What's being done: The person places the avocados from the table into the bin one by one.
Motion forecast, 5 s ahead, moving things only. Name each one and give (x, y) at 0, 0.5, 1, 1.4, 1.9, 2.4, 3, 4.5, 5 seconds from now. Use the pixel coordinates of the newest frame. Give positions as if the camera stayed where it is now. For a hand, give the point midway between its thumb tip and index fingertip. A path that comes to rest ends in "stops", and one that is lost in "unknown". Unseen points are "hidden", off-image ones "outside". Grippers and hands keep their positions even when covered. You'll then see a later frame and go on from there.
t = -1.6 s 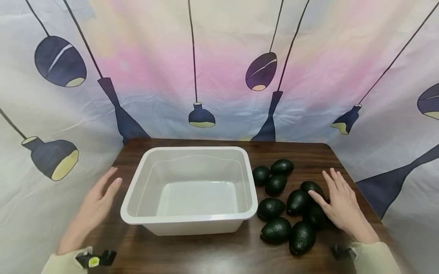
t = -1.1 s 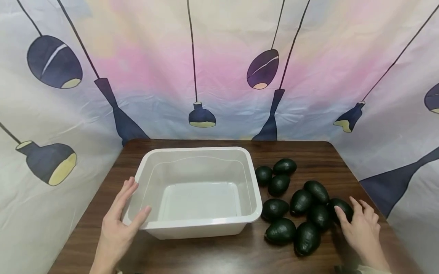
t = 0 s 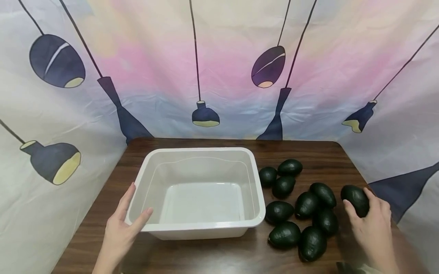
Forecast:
dark green avocado: (355, 201) (303, 180) (246, 189) (217, 186) stops
dark green avocado: (325, 221) (325, 221) (325, 221) (325, 221) (325, 221) (324, 220) (322, 218) (210, 210) (210, 210)
right hand: (353, 195) (296, 176) (238, 187) (274, 172) (316, 199) (305, 201) (316, 209) (261, 177) (307, 206)

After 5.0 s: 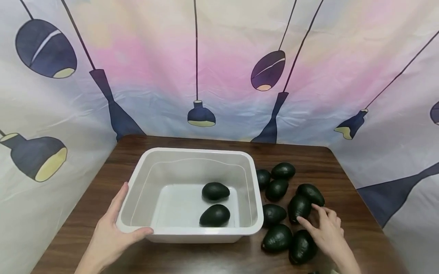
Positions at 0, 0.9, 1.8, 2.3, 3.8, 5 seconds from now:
dark green avocado: (302, 247) (306, 243) (276, 194) (230, 213) stops
dark green avocado: (311, 195) (311, 195) (311, 195) (311, 195) (312, 194) (302, 172)
right hand: (301, 209) (299, 227) (272, 184) (253, 183) (314, 193) (303, 169)

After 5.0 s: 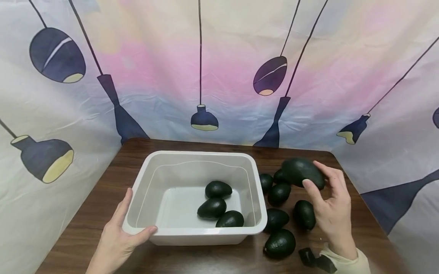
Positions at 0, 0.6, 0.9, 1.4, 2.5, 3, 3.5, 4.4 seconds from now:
dark green avocado: (303, 174) (192, 204) stops
dark green avocado: (304, 215) (304, 215) (304, 215) (310, 213) (296, 177) (213, 211) stops
right hand: (305, 172) (284, 178) (292, 200) (299, 206) (287, 173) (258, 179) (273, 196) (270, 216)

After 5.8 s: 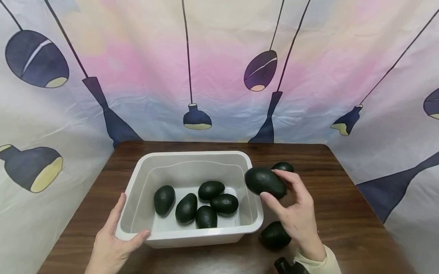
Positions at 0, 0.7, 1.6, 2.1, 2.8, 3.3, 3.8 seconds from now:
dark green avocado: (265, 183) (214, 223) stops
dark green avocado: (275, 236) (275, 236) (281, 232) (292, 207) (231, 187) stops
right hand: (265, 183) (266, 218) (274, 226) (285, 199) (258, 183) (272, 182) (270, 185)

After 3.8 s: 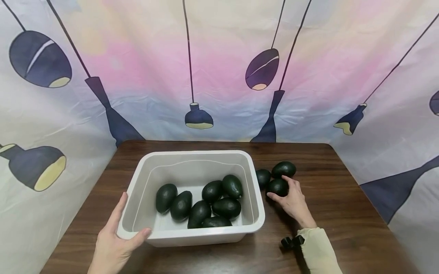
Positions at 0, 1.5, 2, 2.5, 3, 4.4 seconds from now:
dark green avocado: (278, 189) (212, 201) stops
dark green avocado: (263, 179) (263, 179) (265, 181) (275, 172) (267, 158) (224, 179)
right hand: (271, 185) (262, 174) (258, 179) (270, 170) (266, 158) (283, 170)

